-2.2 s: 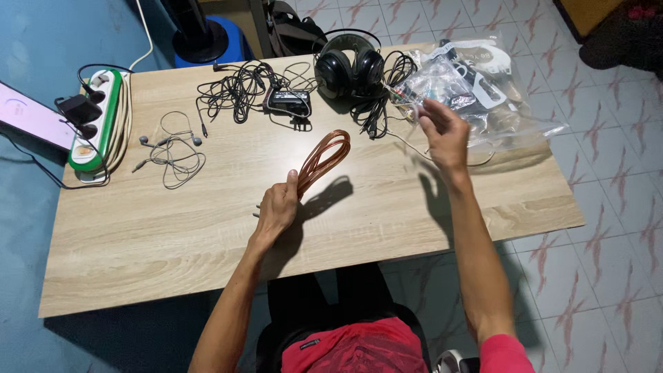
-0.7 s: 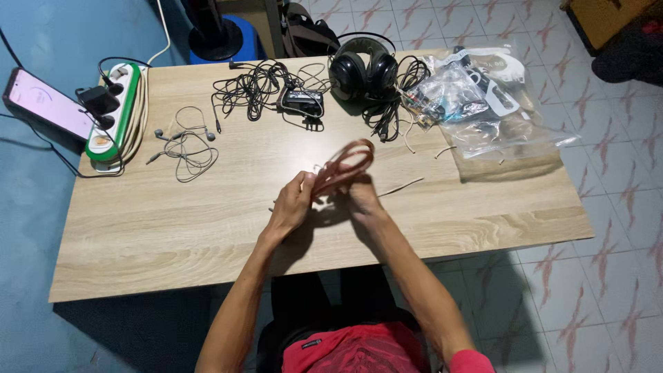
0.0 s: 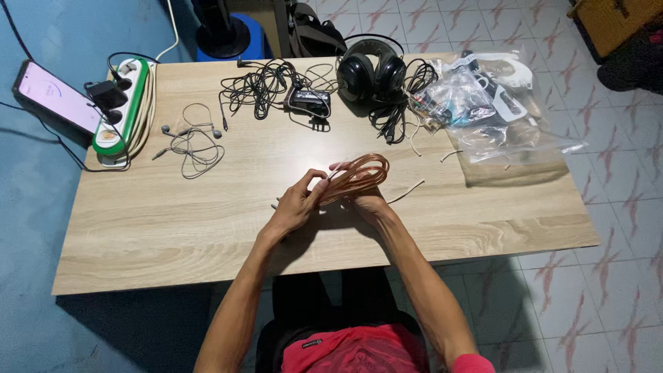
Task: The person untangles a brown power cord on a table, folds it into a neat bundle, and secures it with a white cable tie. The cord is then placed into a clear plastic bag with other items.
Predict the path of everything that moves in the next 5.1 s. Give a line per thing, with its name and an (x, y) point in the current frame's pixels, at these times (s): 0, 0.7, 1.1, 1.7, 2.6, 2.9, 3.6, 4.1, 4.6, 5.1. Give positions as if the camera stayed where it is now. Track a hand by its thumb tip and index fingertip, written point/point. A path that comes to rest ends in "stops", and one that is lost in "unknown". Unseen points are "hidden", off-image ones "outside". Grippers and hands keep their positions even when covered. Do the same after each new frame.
brown power cord: (340, 183) (328, 181) (334, 198) (329, 185) (333, 199) (343, 206) (332, 191) (343, 202) (334, 202) (338, 194)
white cable tie: (387, 202) (345, 202) (355, 191) (330, 184) (335, 199) (344, 203) (331, 190) (343, 200) (346, 191) (343, 178)
left hand: (325, 182)/(327, 181) (316, 175)/(312, 173) (328, 193)/(328, 188) (311, 184)/(308, 176) (322, 189)/(319, 186) (326, 196)/(327, 186) (317, 183)/(313, 178) (328, 200)/(328, 193) (339, 198)/(341, 190) (338, 187)/(342, 181)
right hand: (339, 178)/(333, 170) (358, 214)/(357, 210) (386, 190)/(384, 189) (346, 175)/(340, 173) (356, 202)/(355, 199) (349, 176)/(348, 174) (353, 185)/(353, 182) (346, 173)/(345, 172) (344, 172)/(346, 172) (350, 173)/(347, 168)

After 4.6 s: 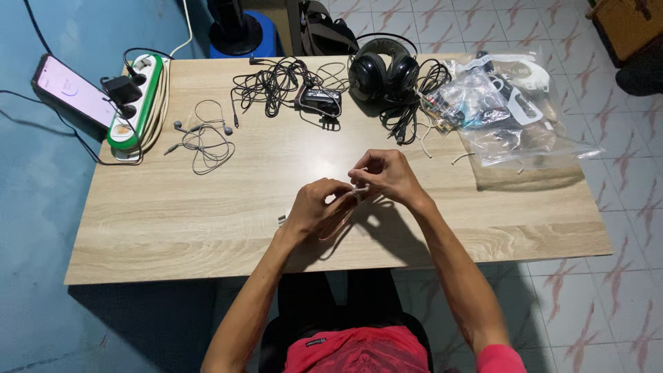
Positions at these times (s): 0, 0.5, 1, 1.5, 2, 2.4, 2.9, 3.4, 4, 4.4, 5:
brown power cord: (345, 202) (349, 194) (350, 193) (349, 193) (353, 193) (354, 187) (363, 189) (359, 189) (352, 171) (337, 170) (390, 165)
white cable tie: (356, 192) (354, 179) (355, 178) (354, 183) (358, 181) (357, 177) (364, 179) (360, 179) (351, 166) (334, 165) (387, 163)
left hand: (350, 198)/(351, 190) (349, 187)/(353, 182) (352, 183)/(353, 181) (351, 181)/(354, 177) (346, 178)/(350, 176) (319, 171)/(321, 169) (327, 174)/(326, 173) (367, 190)/(357, 191) (356, 181)/(356, 169) (343, 174)/(339, 164) (395, 173)/(390, 160)
right hand: (355, 173)/(357, 172) (361, 174)/(359, 169) (362, 178)/(358, 172) (362, 189)/(356, 182) (365, 182)/(362, 178) (391, 186)/(387, 183) (389, 177)/(389, 178) (384, 183)/(381, 183) (363, 205)/(353, 192) (356, 203)/(357, 186) (435, 193)/(428, 181)

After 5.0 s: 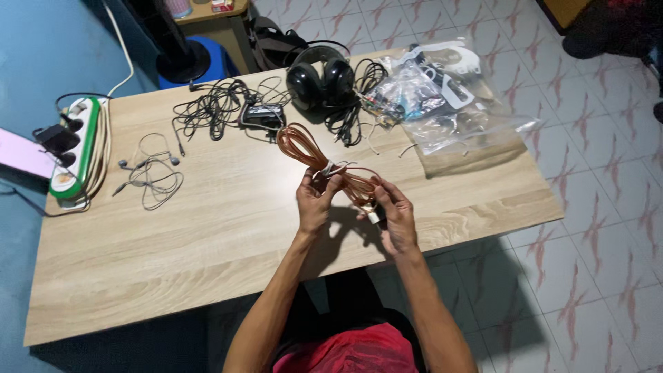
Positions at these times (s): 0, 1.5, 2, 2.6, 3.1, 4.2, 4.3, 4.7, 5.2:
brown power cord: (329, 170) (507, 144) (482, 80) (461, 68) (461, 68) hidden hidden hidden hidden
white cable tie: (328, 169) (496, 126) hidden hidden hidden hidden hidden hidden hidden
clear plastic bag with white print: (451, 97) (474, 85) (476, 76) (472, 84) (466, 86) (448, 102) stops
thin grey cable: (271, 102) (271, 102) (271, 102) (271, 102) (271, 102) (271, 102) (271, 102) (273, 120) (293, 122)
left hand: (336, 178)/(332, 165) (455, 136)/(485, 106) (460, 144)/(487, 115) (446, 146)/(452, 133) (397, 148)/(394, 146) (263, 173)/(263, 168) (253, 173)/(255, 170) (247, 171)/(249, 167) (241, 156)/(253, 152)
right hand: (378, 190)/(371, 179) (522, 156)/(528, 147) (481, 85)/(488, 80) (495, 122)/(504, 115) (430, 157)/(439, 152) (284, 162)/(284, 137) (271, 152)/(273, 124) (264, 134)/(266, 132) (303, 115)/(302, 113)

